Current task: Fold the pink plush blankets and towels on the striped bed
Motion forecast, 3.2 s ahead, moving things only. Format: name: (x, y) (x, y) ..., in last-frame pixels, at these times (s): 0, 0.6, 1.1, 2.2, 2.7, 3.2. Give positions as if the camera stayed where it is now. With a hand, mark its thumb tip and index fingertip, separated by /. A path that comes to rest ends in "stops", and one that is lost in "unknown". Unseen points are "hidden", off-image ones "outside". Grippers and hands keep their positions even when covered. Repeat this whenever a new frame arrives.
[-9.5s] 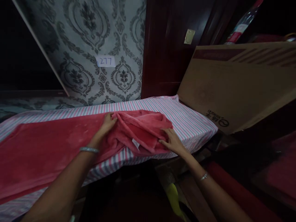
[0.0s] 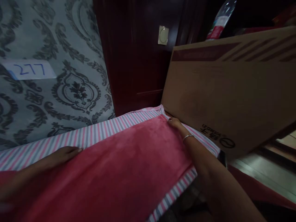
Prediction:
pink plush blanket: (102, 176) (90, 189) (101, 180) (103, 155) (103, 155) (92, 161)
left hand: (83, 150)/(80, 155) (76, 151)/(77, 149) (73, 145)/(70, 148) unknown
right hand: (167, 121)/(168, 121) (166, 121)/(168, 120) (167, 117)/(168, 118) (176, 121)/(178, 125) (184, 130)/(186, 134) (187, 131)/(188, 135)

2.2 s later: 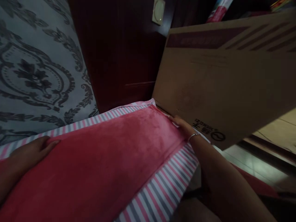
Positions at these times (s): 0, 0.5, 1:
pink plush blanket: (83, 163) (82, 169) (63, 182)
right hand: (169, 116)/(171, 121) (178, 126)/(180, 129) (181, 127)/(182, 131)

